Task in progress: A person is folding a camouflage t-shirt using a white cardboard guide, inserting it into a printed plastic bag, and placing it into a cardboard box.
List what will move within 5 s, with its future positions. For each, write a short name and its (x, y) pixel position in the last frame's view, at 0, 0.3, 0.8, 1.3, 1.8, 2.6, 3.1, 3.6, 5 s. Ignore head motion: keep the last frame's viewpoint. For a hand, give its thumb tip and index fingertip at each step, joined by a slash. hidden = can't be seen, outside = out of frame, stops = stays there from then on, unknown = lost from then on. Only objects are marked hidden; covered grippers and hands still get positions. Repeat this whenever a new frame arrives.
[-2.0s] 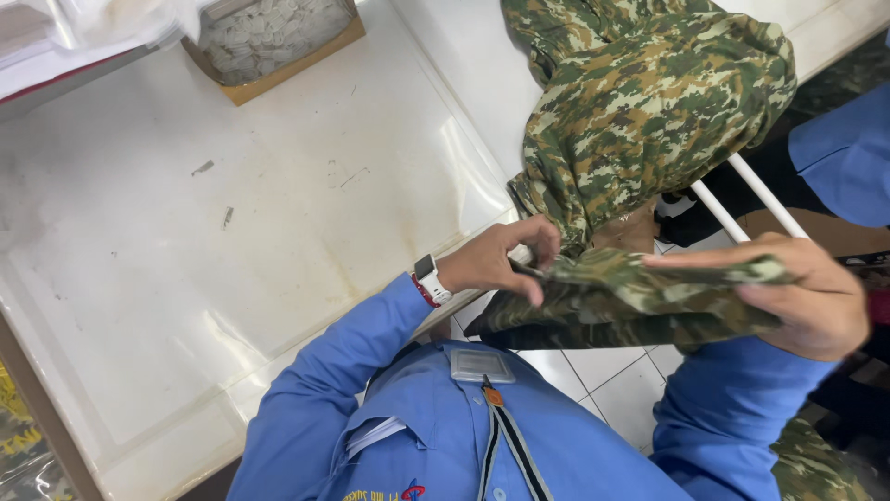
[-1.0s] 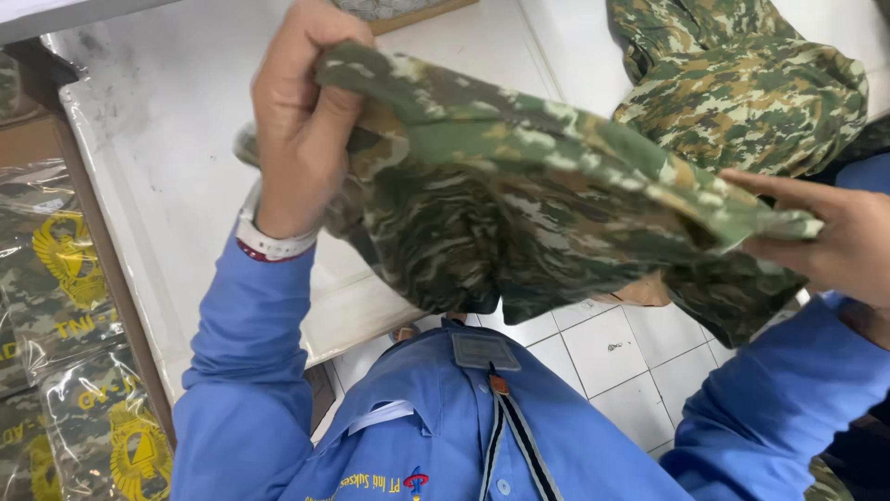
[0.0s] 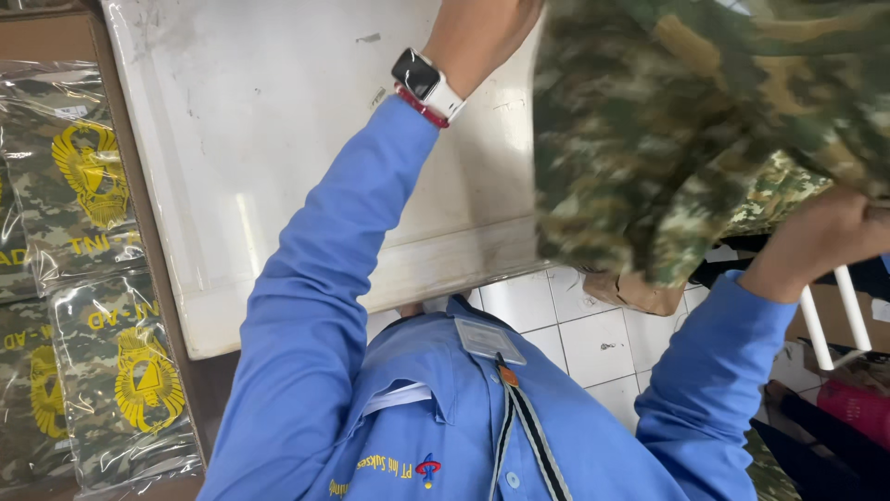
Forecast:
camouflage t-shirt: (702, 118) (679, 98) (456, 154) (461, 149) (418, 183) (417, 186) (423, 174) (406, 164) (439, 164)
right hand: (842, 184)/(864, 216) (754, 223)/(764, 200) (453, 278)/(449, 241) (672, 201)/(688, 190) (623, 234)/(625, 214) (548, 71)/(553, 47) (549, 44)/(557, 18) (534, 104)/(551, 74) (571, 116)/(592, 97)

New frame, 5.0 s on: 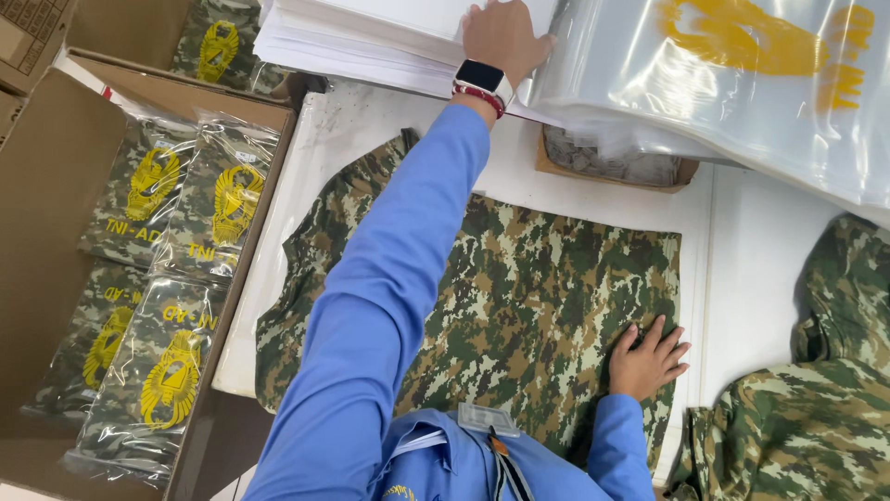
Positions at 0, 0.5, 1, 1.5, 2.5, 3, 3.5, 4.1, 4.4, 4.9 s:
camouflage t-shirt: (494, 306) (494, 306) (494, 306) (494, 306) (494, 306) (494, 306) (495, 313) (485, 347) (479, 352) (479, 342)
white cardboard guide sheet: (396, 14) (467, 69) (537, 190) (431, 283) (417, 291) (396, 305) (393, 350) stops
left hand: (554, 42)/(520, 42) (536, 180)/(524, 175) (443, 377)/(431, 339) (288, 384)/(258, 365) (335, 393)/(316, 362) (336, 363)/(320, 349) (361, 188)/(350, 171) (315, 296)/(314, 289) (312, 316)/(318, 310) (312, 321)/(315, 322)
right hand: (635, 336)/(663, 326) (608, 288)/(601, 268) (565, 302)/(583, 301) (466, 351)/(481, 347) (475, 348)/(482, 344) (469, 341)/(476, 344) (653, 265)/(657, 237) (672, 394)/(664, 383) (583, 331)/(585, 314) (421, 354)/(406, 341)

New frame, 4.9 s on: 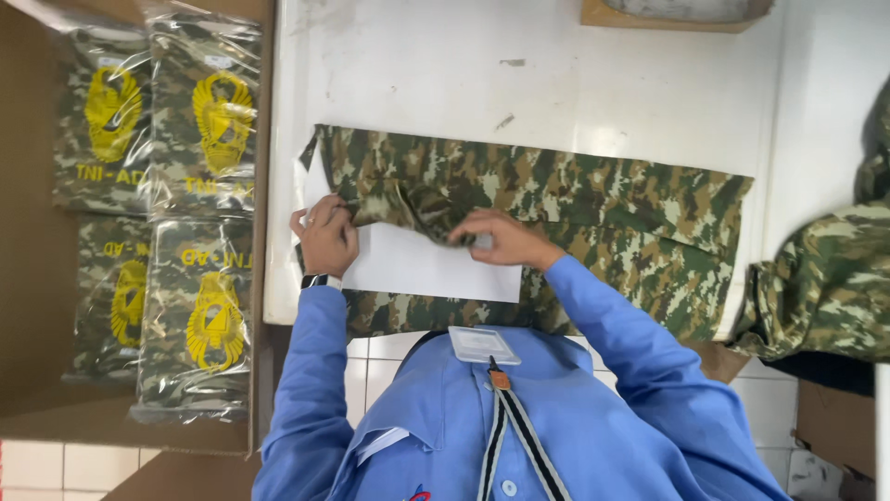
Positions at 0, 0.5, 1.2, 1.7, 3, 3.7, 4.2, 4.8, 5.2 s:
camouflage t-shirt: (535, 223) (536, 233) (532, 231) (530, 231) (521, 236) (451, 221) (441, 226) (441, 234) (487, 213)
left hand: (347, 230)/(349, 231) (358, 220)/(344, 241) (411, 282)/(405, 285) (370, 357)/(366, 352) (341, 221)/(334, 207) (336, 232)/(326, 233) (355, 201)/(350, 194) (342, 222)/(330, 212) (347, 218)/(331, 209)
right hand: (476, 245)/(459, 233) (731, 181)/(740, 192) (724, 335)/(734, 333) (671, 360)/(684, 361) (541, 146)/(539, 139) (411, 157)/(414, 144) (354, 215)/(358, 204) (363, 205)/(365, 194) (438, 155)/(427, 144)

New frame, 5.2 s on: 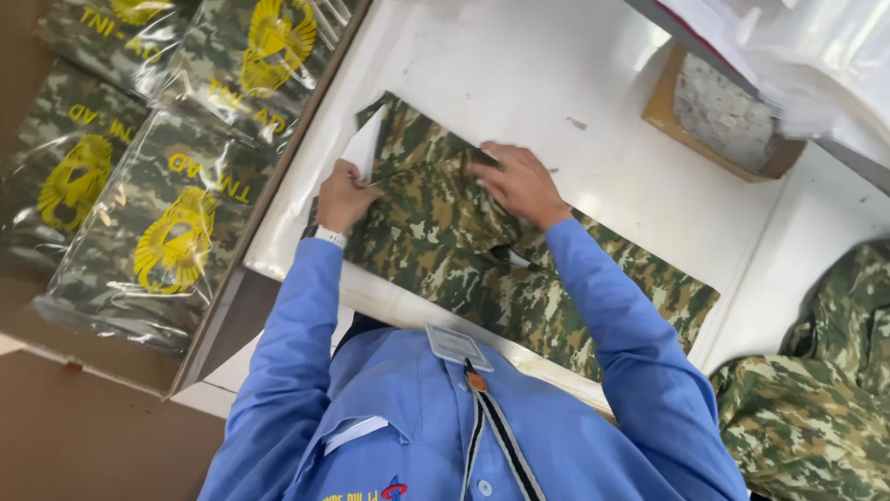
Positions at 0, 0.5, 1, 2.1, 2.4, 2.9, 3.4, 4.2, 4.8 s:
camouflage t-shirt: (508, 250) (524, 255) (514, 250) (471, 261) (462, 261) (450, 251) (453, 253) (461, 256) (494, 246)
small clear plastic clip: hidden hidden hidden (371, 196) (363, 193) (356, 190) (356, 185) (360, 191) (341, 174)
left hand: (371, 201)/(358, 186) (374, 205)/(357, 194) (374, 202)/(362, 193) (366, 207)/(357, 197) (366, 207)/(355, 198) (367, 205)/(356, 196) (362, 207)/(352, 198) (360, 201)/(349, 189) (429, 232)/(440, 216)
right hand: (484, 180)/(479, 167) (700, 126)/(700, 114) (698, 115)/(697, 112) (383, 200)/(377, 191) (380, 202)/(373, 193) (372, 192)/(361, 189) (370, 193)/(364, 195) (383, 214)/(369, 194) (563, 313)/(574, 300)

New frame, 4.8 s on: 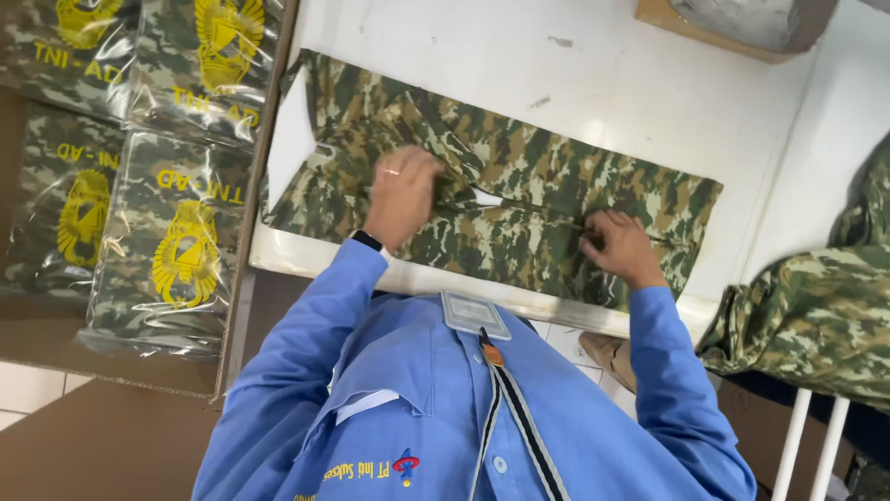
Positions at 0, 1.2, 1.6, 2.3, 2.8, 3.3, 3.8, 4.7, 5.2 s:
camouflage t-shirt: (494, 192) (505, 188) (507, 193) (404, 184) (402, 185) (423, 212) (417, 205) (633, 33) (532, 147)
white cardboard guide sheet: (292, 139) (292, 139) (292, 139) (292, 139) (308, 106) (392, 97) (442, 92) (630, 72) hidden
left hand: (422, 192)/(428, 172) (496, 203)/(490, 201) (497, 201)/(490, 200) (350, 252)/(358, 225) (347, 210)/(315, 207) (355, 142)/(349, 126) (336, 126)/(316, 120) (461, 65)/(499, 56) (441, 267)/(456, 264)
right hand: (580, 247)/(590, 231) (584, 183)/(588, 182) (659, 313)/(655, 320) (365, 169)/(379, 103) (474, 191)/(489, 157) (478, 115)/(486, 110) (478, 102)/(493, 98) (776, 106)/(780, 98) (592, 272)/(580, 267)

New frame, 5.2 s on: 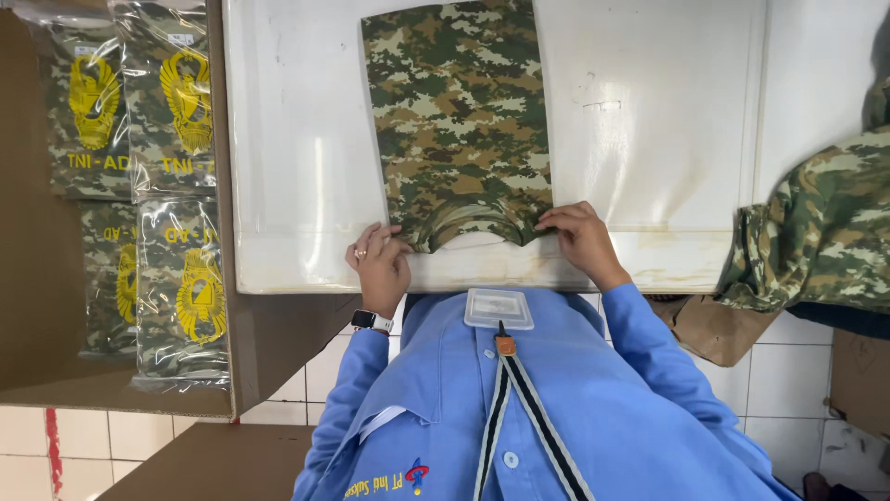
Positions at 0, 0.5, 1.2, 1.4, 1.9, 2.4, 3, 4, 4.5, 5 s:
clear plastic bag with yellow print: hidden hidden outside outside outside (533, 154) (534, 171) (526, 170) (487, 144) (268, 25)
left hand: (400, 262)/(411, 255) (462, 250)/(463, 233) (411, 236)/(410, 221) (411, 237)/(410, 221) (418, 238)/(416, 222) (445, 187)/(442, 190) (435, 227)/(428, 225) (409, 196)/(422, 184) (344, 201)/(362, 169) (278, 172)/(257, 141)
right hand: (558, 237)/(542, 233) outside outside outside outside (494, 282)/(500, 270) (465, 261)/(461, 239) (465, 230)/(462, 224) (525, 200)/(527, 175) (411, 64)/(413, 45)

